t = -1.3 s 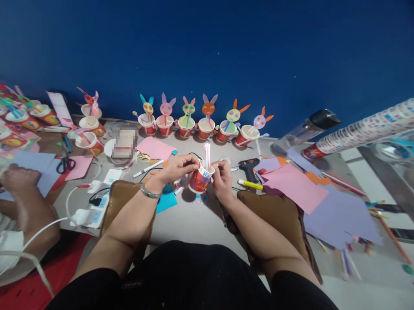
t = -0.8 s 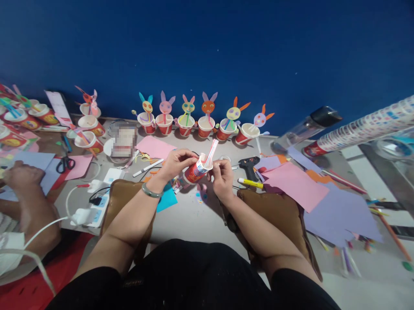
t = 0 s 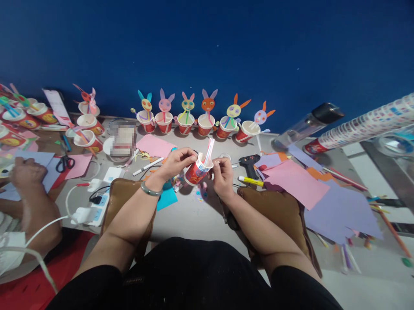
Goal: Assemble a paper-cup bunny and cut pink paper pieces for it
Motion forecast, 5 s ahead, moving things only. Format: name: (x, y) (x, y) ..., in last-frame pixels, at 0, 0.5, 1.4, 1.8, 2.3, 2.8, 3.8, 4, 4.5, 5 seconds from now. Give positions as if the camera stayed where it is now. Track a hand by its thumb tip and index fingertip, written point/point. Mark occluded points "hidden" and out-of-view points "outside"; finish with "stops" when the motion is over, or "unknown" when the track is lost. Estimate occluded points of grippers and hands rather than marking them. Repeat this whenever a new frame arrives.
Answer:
red paper cup with pink straws: (198, 171) (202, 162) (199, 165) (197, 165) (195, 167) (194, 170) stops
left hand: (199, 157)/(195, 160) (197, 155)/(193, 153) (202, 163)/(199, 152) (201, 159)/(201, 159) (202, 159)/(199, 161) (201, 159)/(198, 164) stops
right hand: (214, 161)/(214, 165) (219, 158)/(219, 162) (209, 161)/(209, 165) (211, 157)/(210, 162) (207, 159)/(206, 164) (205, 161)/(206, 167) (203, 161)/(205, 164) (202, 162)/(204, 166) (203, 160)/(205, 163) (202, 162)/(204, 166)

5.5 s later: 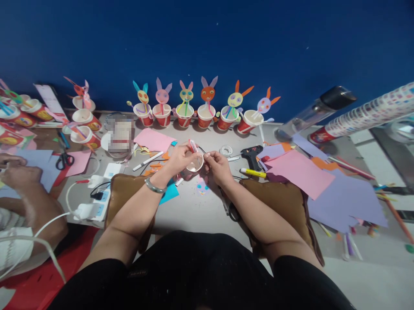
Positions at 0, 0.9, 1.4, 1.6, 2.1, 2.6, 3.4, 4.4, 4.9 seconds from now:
red paper cup with pink straws: (194, 163) (201, 152) (202, 152) (204, 150) (203, 151) (198, 161) (194, 162) (198, 159) (199, 159)
left hand: (201, 153)/(198, 154) (187, 137)/(190, 142) (191, 150)/(191, 151) (191, 147)/(190, 148) (189, 148)/(188, 143) (198, 151)/(198, 147) (198, 151)/(197, 152) (197, 155)/(198, 154) (196, 156)/(197, 153)
right hand: (203, 153)/(206, 158) (215, 146)/(216, 153) (215, 145)/(217, 152) (216, 144)/(219, 152) (216, 143)/(220, 151) (210, 149)/(213, 156) unknown

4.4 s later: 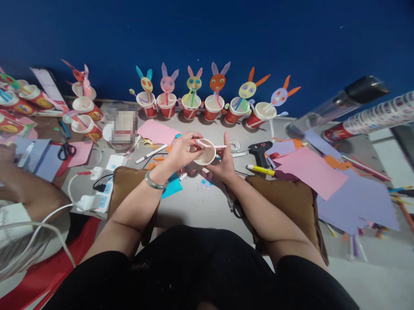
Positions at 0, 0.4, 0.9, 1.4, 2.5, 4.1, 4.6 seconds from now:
right hand: (200, 164)/(218, 133) (200, 165)/(211, 139) (199, 163)/(203, 151) (198, 165)/(201, 153) (200, 162)/(205, 147) (223, 155)/(219, 155) (218, 156)/(216, 156)

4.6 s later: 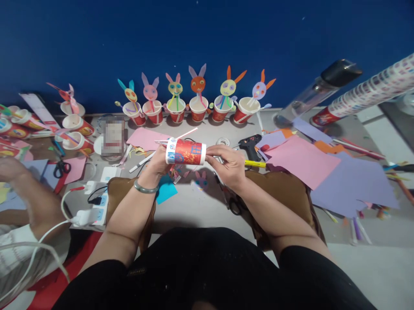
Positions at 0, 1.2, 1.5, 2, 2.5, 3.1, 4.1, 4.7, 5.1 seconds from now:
red paper cup with pink straws: (186, 152) (189, 157) (190, 155) (201, 137) (189, 146) (184, 144) (205, 159) (203, 158) (202, 156)
left hand: (188, 152)/(181, 150) (190, 157)/(188, 151) (189, 156)/(187, 149) (171, 133)/(180, 133) (199, 150)/(194, 150) (190, 144)/(190, 144) (207, 170)/(206, 147) (205, 167)/(205, 146) (204, 167)/(202, 145)
right hand: (203, 156)/(201, 156) (200, 159)/(202, 160) (199, 158)/(205, 158) (206, 149)/(211, 151) (195, 155)/(200, 158) (204, 148)/(208, 153) (206, 157)/(203, 155) (204, 153)/(201, 155) (203, 153)/(198, 152)

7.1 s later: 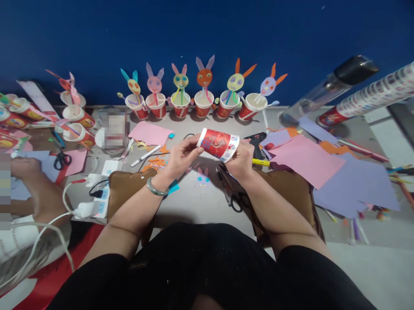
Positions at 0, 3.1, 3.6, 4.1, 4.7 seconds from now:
red paper cup with pink straws: (218, 145) (217, 152) stops
left hand: (203, 150)/(202, 143) (197, 151)/(200, 143) (198, 151)/(200, 149) (195, 152)/(196, 155) (197, 155)/(198, 156)
right hand: (215, 146)/(217, 151) (206, 154)/(203, 143) (203, 157)/(202, 144) (208, 161)/(212, 156) (209, 163)/(214, 158)

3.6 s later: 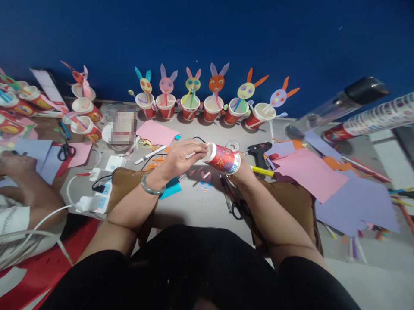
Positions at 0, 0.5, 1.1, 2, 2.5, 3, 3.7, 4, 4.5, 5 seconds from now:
red paper cup with pink straws: (223, 158) (222, 158) (223, 158) (217, 143) (219, 141) (219, 142) stops
left hand: (206, 155)/(209, 154) (202, 156)/(203, 158) (203, 159)/(204, 160) (199, 151)/(200, 151) (201, 150)/(199, 151) (202, 150)/(200, 153) stops
right hand: (210, 162)/(209, 149) (214, 166)/(218, 161) (215, 168)/(220, 163) (224, 147)/(230, 156) (227, 143)/(231, 154) (228, 143)/(232, 151) (228, 142)/(236, 153) stops

